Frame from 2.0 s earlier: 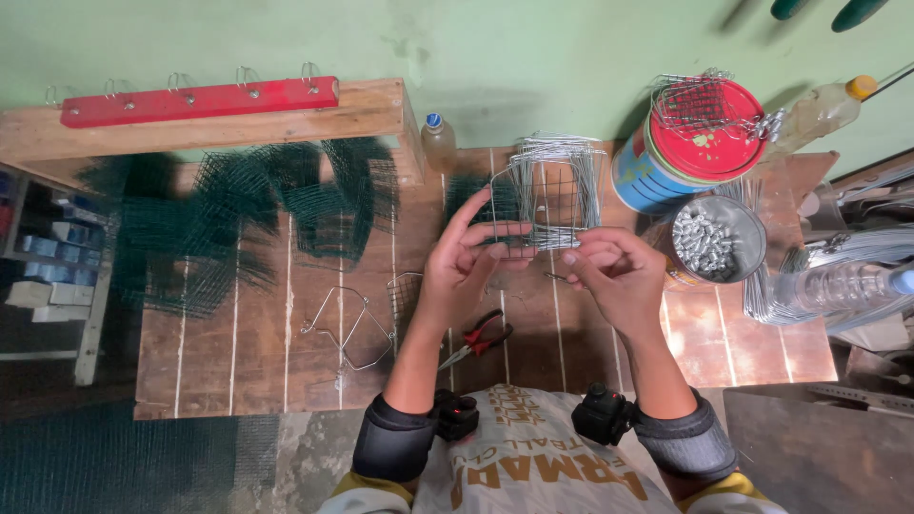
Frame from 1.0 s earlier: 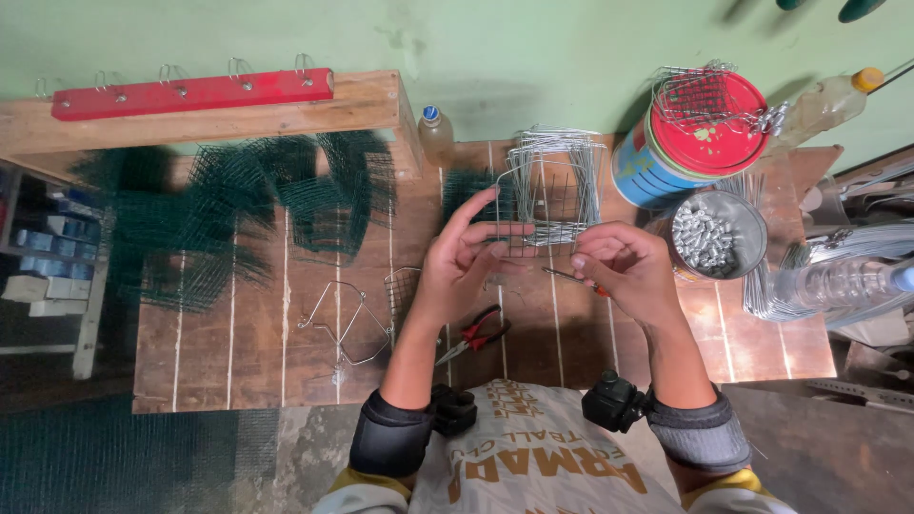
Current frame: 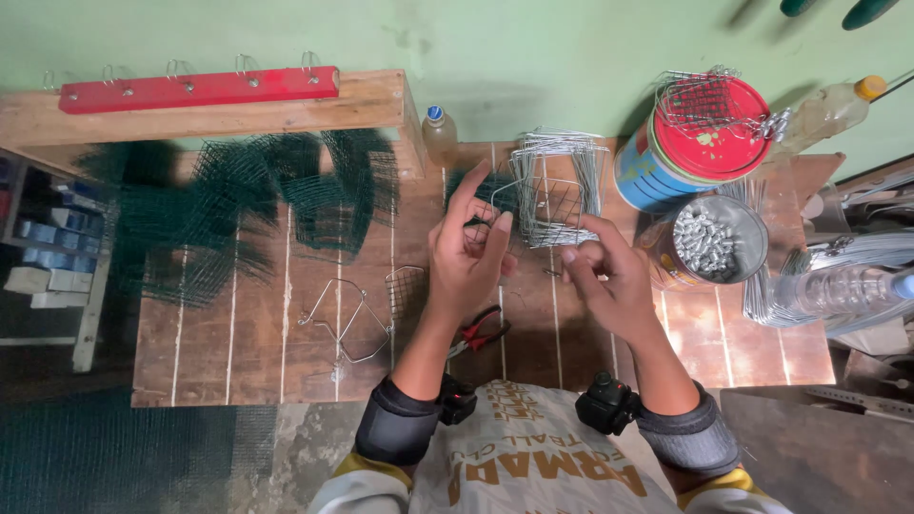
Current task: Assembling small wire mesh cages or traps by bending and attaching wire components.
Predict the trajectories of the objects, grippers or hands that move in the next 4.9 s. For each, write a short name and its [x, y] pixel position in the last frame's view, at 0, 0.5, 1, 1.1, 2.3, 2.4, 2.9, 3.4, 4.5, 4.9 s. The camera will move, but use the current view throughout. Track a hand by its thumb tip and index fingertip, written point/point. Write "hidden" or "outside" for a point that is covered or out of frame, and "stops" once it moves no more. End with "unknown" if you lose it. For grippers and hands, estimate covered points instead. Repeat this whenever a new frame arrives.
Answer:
wire mesh panel with bent wire frame: [531, 218] [536, 219] [519, 234] [517, 235] [507, 238] [507, 237] [515, 229] [526, 227] [499, 222] [521, 222]
left hand: [505, 221]/[487, 167] [517, 230]/[499, 185] [498, 212]/[507, 204] [495, 214]/[504, 205] [490, 206]/[490, 203] [491, 205]/[494, 200] [499, 223]/[492, 196] [504, 229]/[496, 197] [482, 227]/[465, 193] [466, 225]/[463, 193]
right hand: [569, 255]/[576, 217] [584, 247]/[618, 206] [562, 260]/[564, 232] [558, 253]/[560, 231] [533, 260]/[537, 236] [537, 256]/[542, 235] [552, 241]/[561, 229] [557, 239]/[570, 229] [539, 274]/[557, 241] [564, 273]/[586, 276]

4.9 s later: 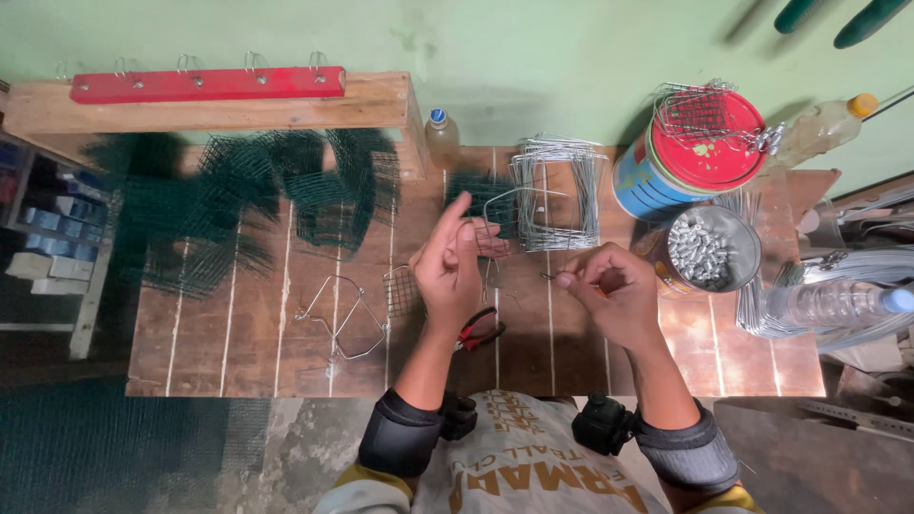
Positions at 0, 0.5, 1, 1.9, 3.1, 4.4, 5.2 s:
wire mesh panel with bent wire frame: [523, 226] [574, 229] [576, 238] [549, 230] [556, 230] [578, 225] [600, 240]
left hand: [468, 228]/[466, 196] [558, 273]/[524, 209] [552, 280]/[526, 213] [509, 288]/[498, 187] [519, 259]/[511, 195] [538, 256]/[532, 195] [559, 250]/[564, 207]
right hand: [565, 278]/[587, 281] [609, 279]/[635, 280] [616, 285]/[641, 281] [587, 278]/[601, 243] [580, 281]/[595, 249] [602, 280]/[627, 238] [618, 240]/[640, 231]

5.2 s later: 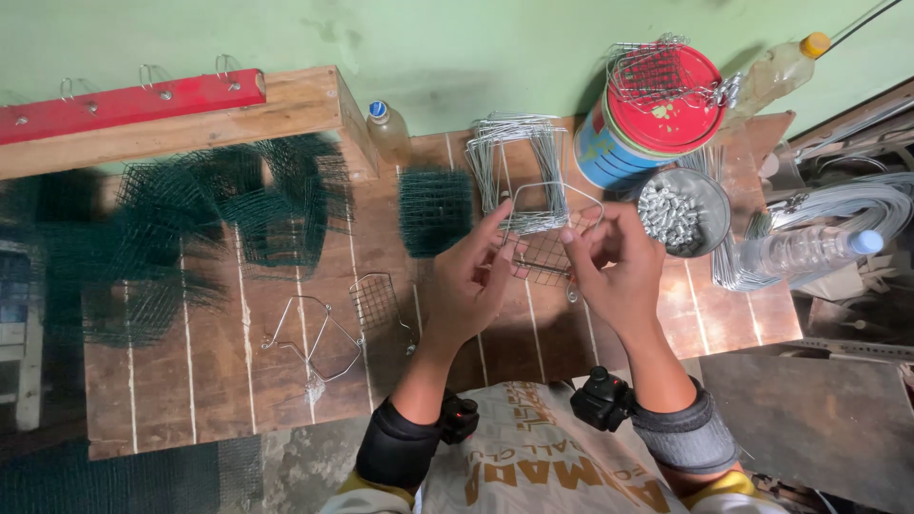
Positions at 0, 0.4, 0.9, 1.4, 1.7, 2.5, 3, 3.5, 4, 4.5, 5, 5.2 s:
wire mesh panel with bent wire frame: [550, 233] [550, 256] [555, 259] [555, 256] [561, 244] [561, 233] [553, 226] [556, 233] [541, 213] [550, 213] [532, 208] [529, 207]
left hand: [510, 249]/[508, 204] [529, 268]/[531, 208] [528, 268]/[542, 211] [530, 269]/[541, 209] [527, 255]/[530, 198] [517, 243]/[523, 185] [511, 234]/[506, 182] [519, 246]/[504, 193] [517, 241]/[488, 189] [528, 253]/[499, 191] [500, 250]/[476, 191] [501, 253]/[476, 188]
right hand: [568, 229]/[589, 218] [574, 213]/[581, 210] [585, 211]/[592, 213] [586, 210]/[591, 206] [583, 226]/[615, 189] [601, 213]/[616, 201] [580, 243]/[588, 225] [579, 245]/[603, 233] [575, 253]/[593, 231] [589, 248]/[613, 248] [569, 251]/[590, 252] [571, 253]/[594, 258]

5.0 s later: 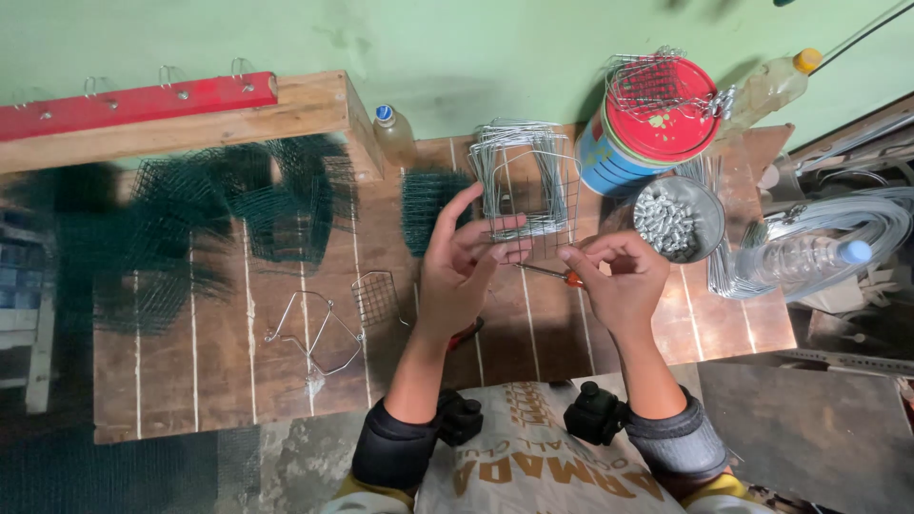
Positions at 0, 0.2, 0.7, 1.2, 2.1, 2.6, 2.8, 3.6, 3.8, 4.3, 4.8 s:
wire mesh panel with bent wire frame: [531, 207] [528, 206] [540, 204] [537, 193] [552, 191] [561, 191] stops
left hand: [498, 247]/[477, 188] [498, 249]/[477, 184] [507, 246]/[494, 180] [503, 233]/[485, 166] [517, 223]/[503, 163] [524, 222]/[510, 157] [526, 219]/[510, 154] [528, 218]/[512, 156] [531, 218]/[519, 156] stops
right hand: [567, 252]/[587, 253] [568, 254]/[591, 260] [576, 250]/[599, 255] [582, 238]/[593, 236] [594, 237]/[619, 222] [597, 232]/[608, 192] [600, 215]/[612, 187] [596, 219]/[612, 174] [595, 223]/[612, 178] [589, 225]/[610, 180] [584, 222]/[607, 177]

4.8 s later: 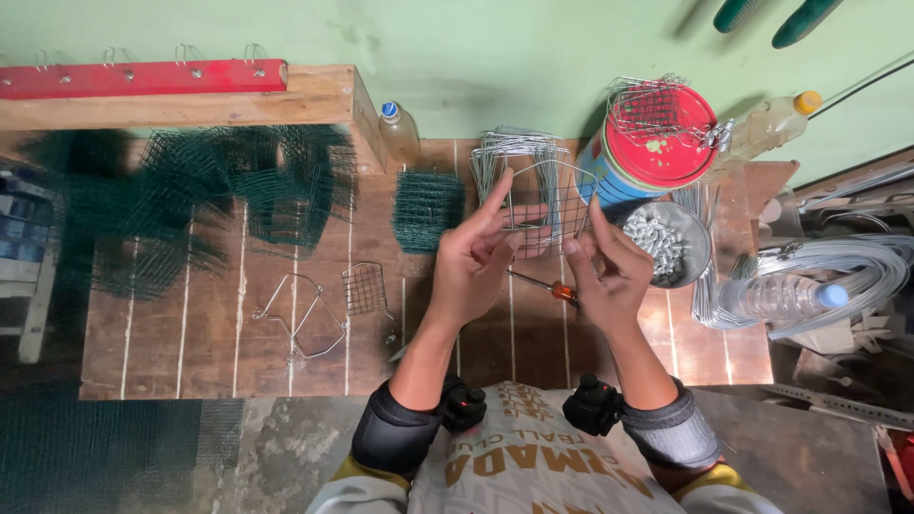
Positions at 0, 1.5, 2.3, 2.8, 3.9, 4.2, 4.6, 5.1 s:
wire mesh panel with bent wire frame: [550, 210] [567, 225] [573, 229] [580, 224] [588, 220] [584, 221] [578, 221] [576, 225]
left hand: [515, 237]/[509, 170] [528, 253]/[530, 177] [529, 254]/[534, 193] [539, 271]/[533, 198] [542, 253]/[547, 212] [529, 249]/[535, 212] [528, 257]/[542, 218] [535, 258]/[538, 231]
right hand: [569, 243]/[595, 200] [590, 275]/[610, 214] [588, 278]/[605, 262] [595, 271]/[614, 260] [589, 266]/[613, 263] [595, 266]/[616, 261] [602, 265]/[614, 256] [590, 269]/[599, 262]

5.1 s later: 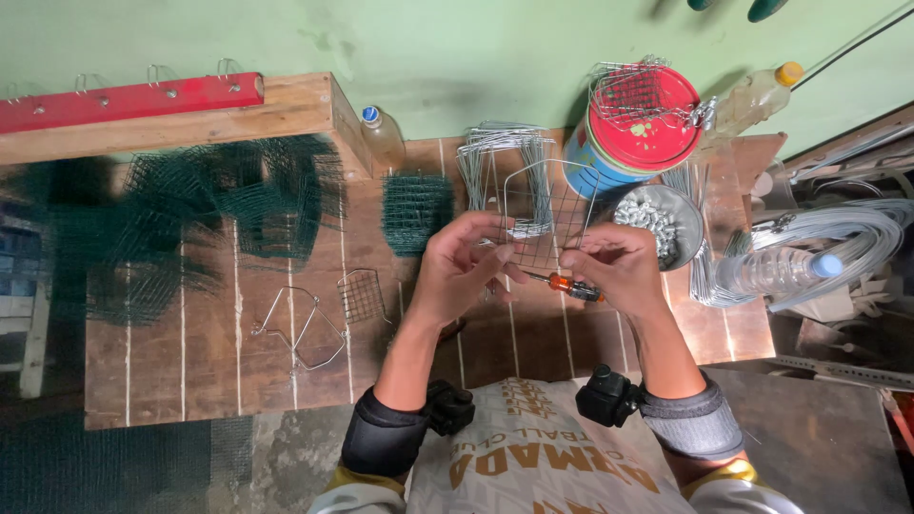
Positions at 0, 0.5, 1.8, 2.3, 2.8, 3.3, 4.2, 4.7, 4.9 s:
wire mesh panel with bent wire frame: [548, 216] [563, 226] [551, 225] [556, 224] [560, 233] [565, 239] [560, 247] [553, 245] [552, 242]
left hand: [508, 252]/[510, 225] [506, 252]/[504, 231] [521, 228]/[528, 202] [535, 230]/[541, 203] [532, 226]/[541, 202] [536, 232]/[550, 212] [538, 236]/[549, 236] [519, 228]/[535, 223] [513, 223]/[527, 216]
right hand: [568, 258]/[576, 250] [593, 204]/[608, 166] [556, 209]/[561, 205] [572, 200]/[578, 194] [598, 217]/[578, 214] [600, 228]/[584, 221] [593, 227]/[582, 239] [601, 225]/[584, 230] [598, 230]/[580, 226]

